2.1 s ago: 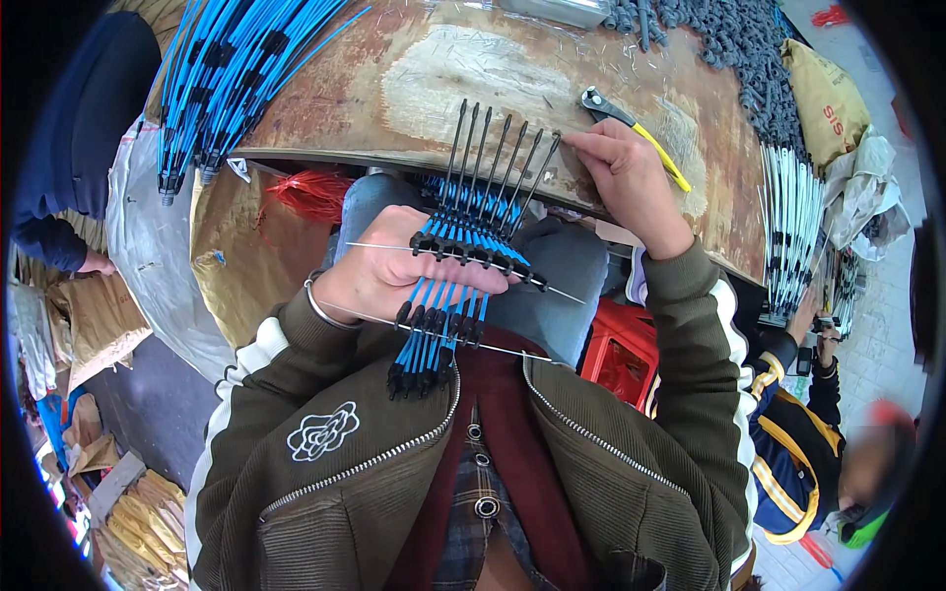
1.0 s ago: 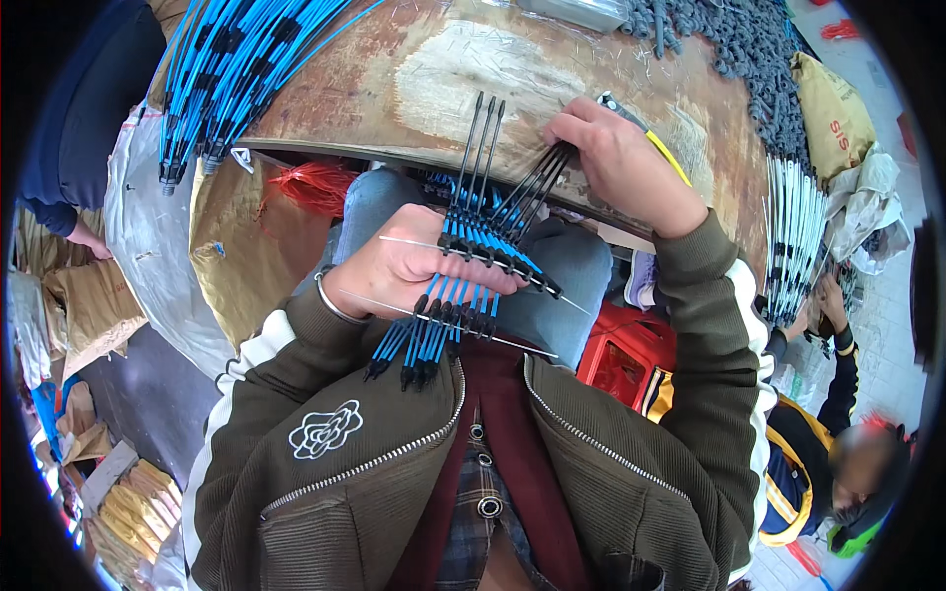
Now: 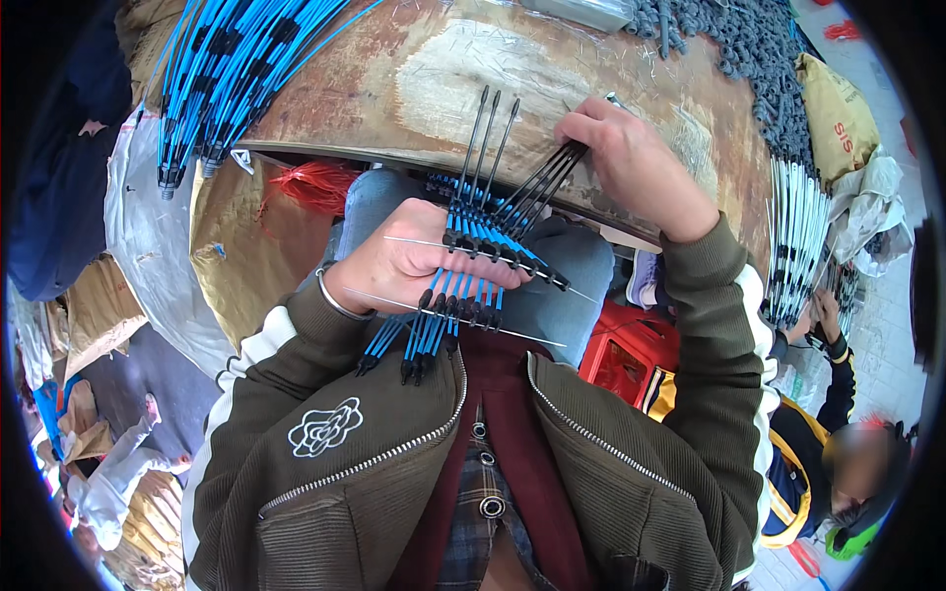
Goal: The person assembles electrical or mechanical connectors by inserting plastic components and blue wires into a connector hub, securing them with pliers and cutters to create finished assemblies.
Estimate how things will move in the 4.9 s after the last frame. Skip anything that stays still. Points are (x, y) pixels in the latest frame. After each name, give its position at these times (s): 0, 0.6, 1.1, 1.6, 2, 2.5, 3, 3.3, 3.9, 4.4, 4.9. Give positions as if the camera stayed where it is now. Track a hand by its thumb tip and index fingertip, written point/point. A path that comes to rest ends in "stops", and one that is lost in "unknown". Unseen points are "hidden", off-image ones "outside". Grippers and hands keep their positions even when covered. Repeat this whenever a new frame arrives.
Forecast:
bundle of blue and black ribs strung on wire: (476, 259) (475, 259) (469, 253) (468, 250) (468, 244) (480, 376) (482, 297) (504, 279) (491, 272) (491, 263) (503, 252)
left hand: (488, 295)/(513, 278) (488, 281)/(513, 279) (478, 281)/(501, 275) (480, 284)/(503, 271) (477, 277)/(502, 265) (458, 420)/(486, 422) (494, 329)/(507, 324) (512, 313)/(526, 295) (479, 274)/(484, 251) (442, 112)/(458, 68) outside
right hand: (601, 145)/(572, 134) (599, 144)/(571, 134) (582, 129)/(549, 118) (575, 122)/(542, 114) (553, 112)/(517, 102) (521, 251)/(480, 245) (503, 319)/(478, 288) (480, 293)/(516, 247) (456, 282)/(494, 250) (471, 267)/(504, 243) (483, 256)/(513, 235)

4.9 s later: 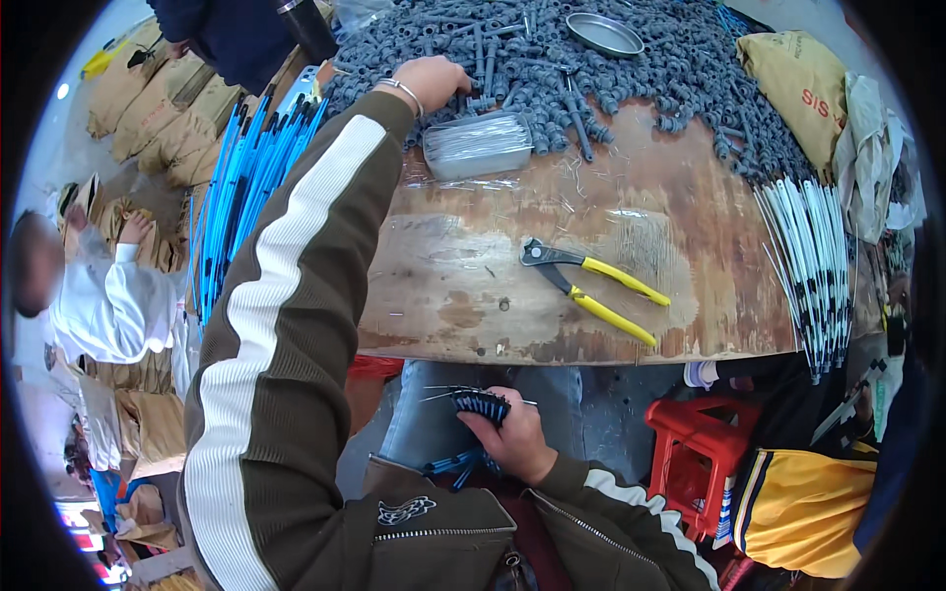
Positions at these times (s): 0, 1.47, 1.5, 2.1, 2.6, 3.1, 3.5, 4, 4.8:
bundle of blue and black ribs strung on wire: (479, 409) (454, 408) (454, 408) (452, 407) (441, 419) (429, 424) (423, 431) (420, 443) (428, 436)
gray slotted plastic hub: hidden (397, 383) (397, 383) (399, 380) (396, 389) (391, 389) (387, 390) (386, 410) (400, 395)
left hand: (445, 94)/(459, 88) (395, 408)/(397, 359) (400, 411)/(397, 359) (413, 407)/(392, 363) (405, 415)/(390, 370) (398, 411)/(385, 371) (389, 410)/(382, 370) (381, 428)/(384, 386) (393, 413)/(401, 374)
right hand: (462, 416)/(484, 394) (441, 418)/(460, 398) (442, 417)/(461, 397) (436, 416)/(457, 395) (434, 414)/(452, 391) (427, 414)/(447, 390) (421, 418)/(437, 392) (418, 432)/(429, 408) (422, 419)/(432, 400)

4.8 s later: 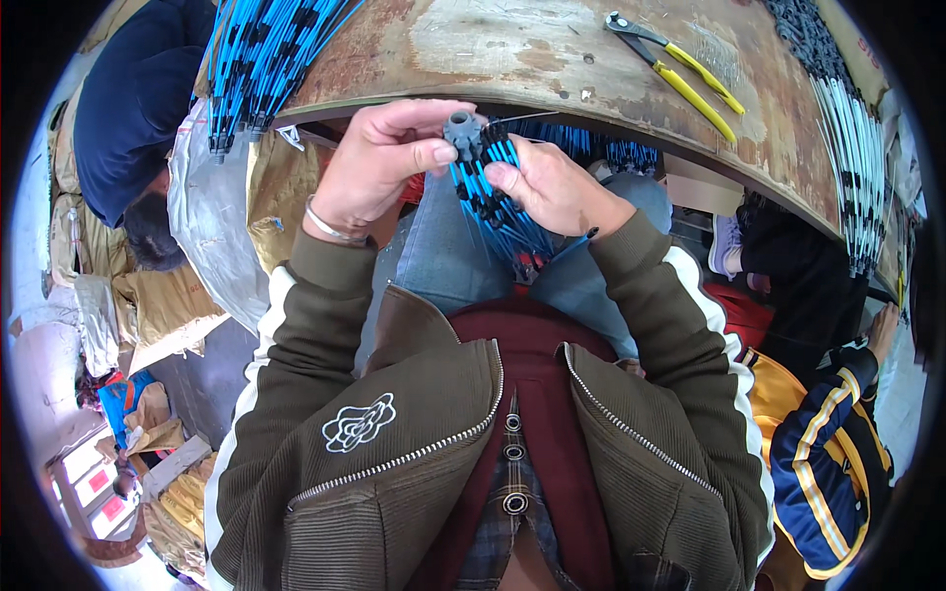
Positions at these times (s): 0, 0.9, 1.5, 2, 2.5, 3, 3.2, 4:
bundle of blue and black ribs strung on wire: (486, 195) (474, 185) (470, 196) (460, 203) (471, 218) (459, 213) (468, 212) (496, 242)
gray slotted plastic hub: (463, 131) (435, 124) (430, 145) (405, 147) (411, 167) (411, 156) (407, 153) (464, 171)
yellow-handled cutting pliers: (673, 68) (673, 68) (673, 68) (673, 68) (673, 68) (673, 68) (673, 68) (594, 174)
left hand: (451, 153)/(467, 107) (440, 148)/(427, 108) (446, 161)/(444, 125) (449, 163)/(438, 127) (453, 191)/(450, 146) (451, 148)/(446, 145) (449, 151)/(444, 149) (525, 221)/(514, 160)
right hand: (483, 172)/(489, 164) (471, 160)/(493, 150) (472, 168)/(489, 175) (467, 183)/(464, 161) (467, 194)/(467, 181) (476, 195)/(472, 179) (620, 77)/(631, 49) (608, 186)/(579, 140)

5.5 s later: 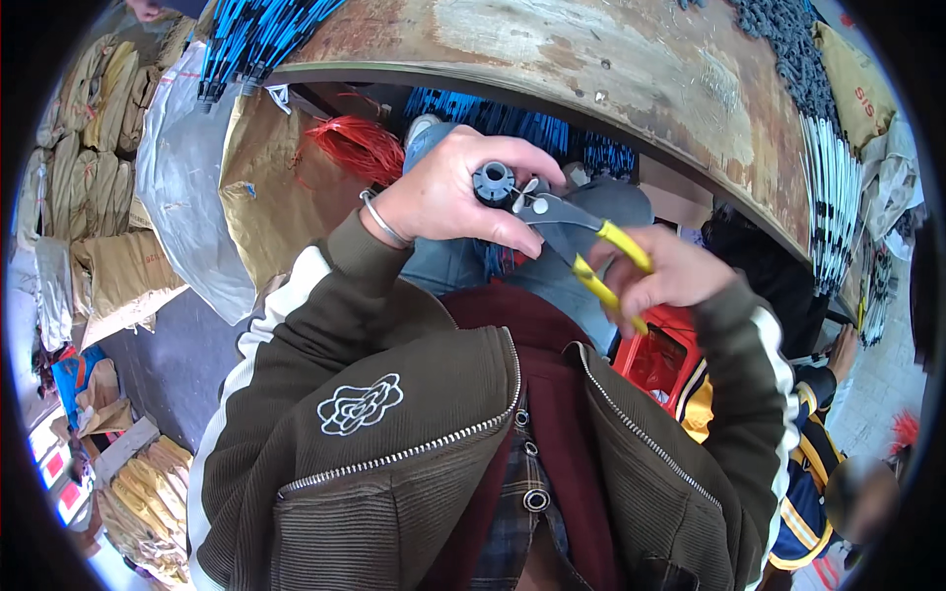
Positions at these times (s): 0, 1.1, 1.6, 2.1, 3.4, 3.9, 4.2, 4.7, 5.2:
bundle of blue and black ribs strung on wire: (500, 248) (497, 242) (498, 222) (488, 242) (498, 260) (502, 266) (498, 259) (500, 248) (404, 136)
gray slotted plastic hub: (494, 182) (486, 172) (470, 162) (467, 170) (492, 193) (505, 205) (486, 194) (475, 177) (229, 85)
yellow-handled cutting pliers: (582, 244) (578, 223) (622, 209) (582, 199) (598, 234) (590, 252) (573, 252) (569, 249) (703, 147)
left hand: (530, 245)/(540, 193) (533, 217)/(534, 182) (517, 216)/(521, 173) (510, 222)/(512, 178) (522, 255)/(532, 204) (534, 253)/(539, 211) (524, 246)/(527, 207) (515, 226)/(526, 183) (306, 48)/(326, 44)
right hand: (624, 306)/(593, 242) (609, 274)/(592, 239) (601, 254)/(614, 196) (628, 208)/(585, 188) (630, 294)/(627, 225) (616, 301)/(606, 225) (602, 292)/(582, 233) (592, 307)/(590, 261) (626, 174)/(636, 140)

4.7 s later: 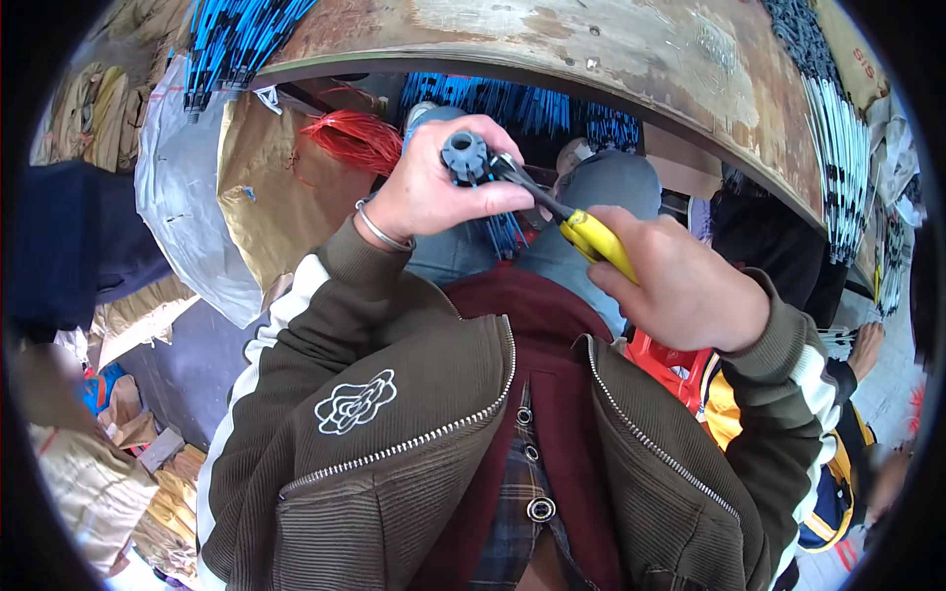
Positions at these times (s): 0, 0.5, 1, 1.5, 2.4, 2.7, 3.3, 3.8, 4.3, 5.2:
bundle of blue and black ribs strung on wire: (498, 225) (386, 120) (618, 200) (547, 263) (533, 264) (539, 267) (533, 235) (535, 227) (537, 230) (550, 224)
gray slotted plastic hub: (464, 154) (203, 96) hidden hidden hidden hidden hidden hidden hidden hidden
yellow-handled cutting pliers: (569, 219) (696, 99) stops
left hand: (512, 200)/(519, 154) (274, 48)/(295, 40) (429, 111)/(462, 124) (518, 246)/(536, 220) (507, 249)/(517, 234) (524, 256)/(531, 251) (468, 199)/(472, 193) (515, 202)/(512, 197) (518, 206)/(517, 203) (528, 211)/(530, 206)
right hand: (600, 278)/(594, 230) (624, 136)/(631, 100) (633, 232)/(648, 127) (553, 284)/(557, 219) (538, 271)/(550, 221) (544, 273)/(555, 232) (587, 241)/(605, 202) (569, 204)/(599, 183) (550, 206)/(574, 187) (551, 204)/(571, 170)

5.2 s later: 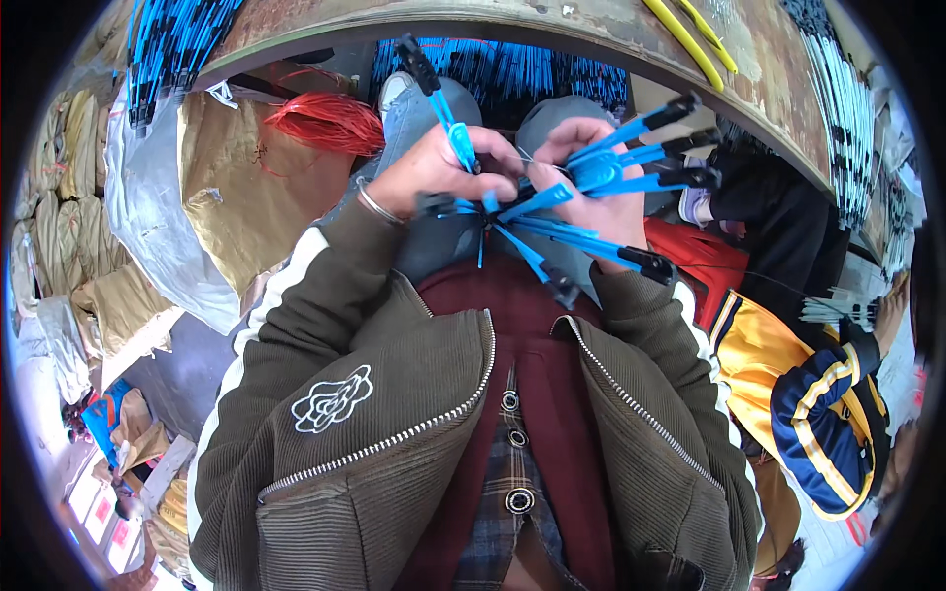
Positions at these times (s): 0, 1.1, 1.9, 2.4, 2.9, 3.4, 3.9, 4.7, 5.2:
bundle of blue and black ribs strung on wire: (532, 195) (556, 188) (553, 165) (516, 168) (469, 197) (460, 211) (472, 189) (486, 167) (534, 174)
left hand: (507, 182)/(509, 176) (528, 160)/(510, 158) (531, 177)/(544, 138) (501, 203)/(519, 156) (474, 204)/(472, 171) (461, 231)/(484, 194) (475, 187)/(489, 157) (489, 185)/(495, 163) (524, 181)/(532, 138)
right hand: (531, 172)/(552, 132) (551, 157)/(585, 132) (570, 127)/(587, 115) (503, 141)/(531, 112) (533, 232)/(574, 84) (487, 232)/(481, 195) (498, 198)/(499, 175) (502, 199)/(531, 142) (524, 190)/(532, 159)

